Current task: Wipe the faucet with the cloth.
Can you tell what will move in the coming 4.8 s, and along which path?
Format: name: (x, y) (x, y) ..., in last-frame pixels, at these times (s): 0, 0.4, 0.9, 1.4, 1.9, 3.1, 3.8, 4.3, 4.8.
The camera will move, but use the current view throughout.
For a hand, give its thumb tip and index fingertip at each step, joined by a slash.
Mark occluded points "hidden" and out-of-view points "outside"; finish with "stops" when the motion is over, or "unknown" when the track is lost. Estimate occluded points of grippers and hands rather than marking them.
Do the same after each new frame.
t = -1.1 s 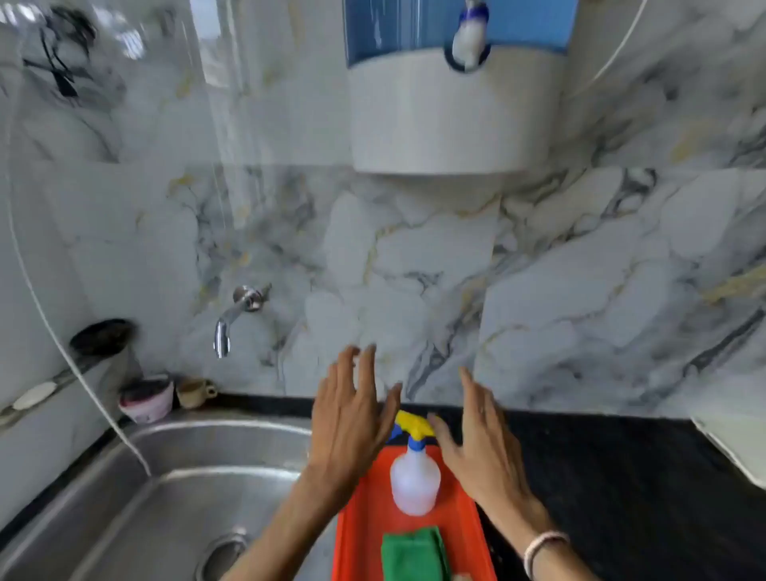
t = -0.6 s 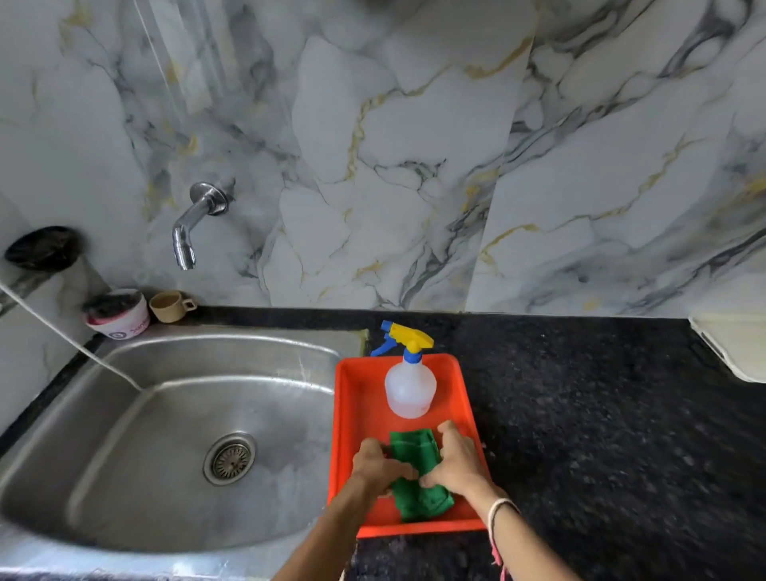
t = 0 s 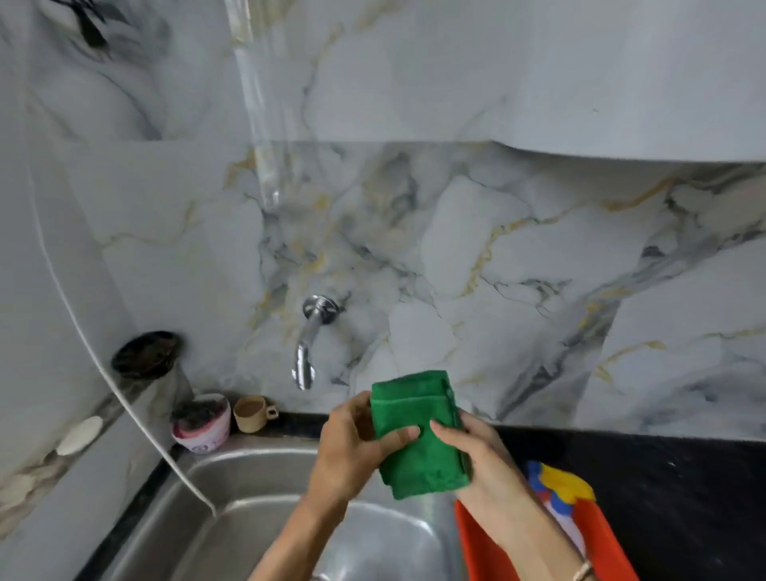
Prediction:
green cloth: (419, 434) (307, 295) (309, 313) (281, 323) (335, 316) (308, 419) (284, 359) (258, 294) (284, 330)
left hand: (418, 429)/(403, 403) (269, 258)/(259, 229) (277, 257)/(269, 225) stops
right hand: (426, 427)/(411, 410) (347, 323)/(341, 297) (351, 339)/(328, 310) (304, 335)/(287, 329) (365, 330)/(367, 311) (327, 399)/(327, 410) (306, 345)/(296, 355) (293, 310)/(291, 289) (252, 360)/(289, 316)

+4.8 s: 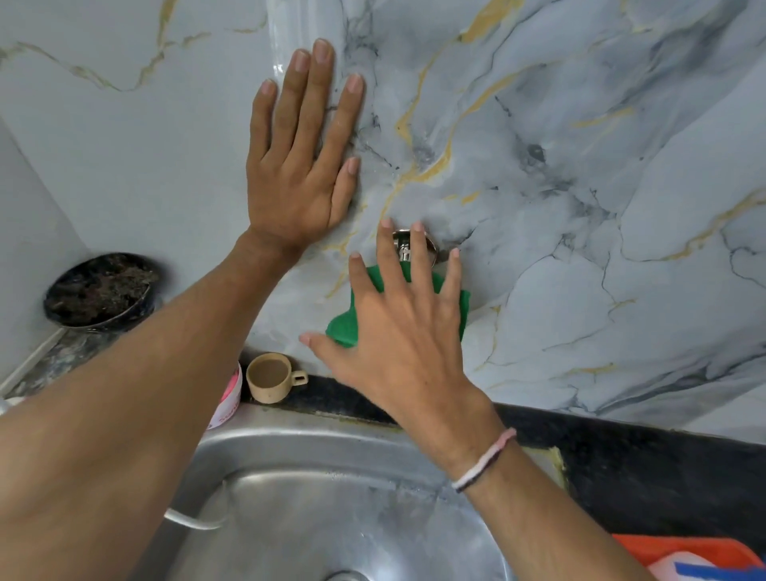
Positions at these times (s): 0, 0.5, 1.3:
green cloth: (395, 309) (386, 467) (388, 361)
right hand: (301, 337)/(359, 259) (376, 469)/(355, 427) (403, 293)/(344, 313)

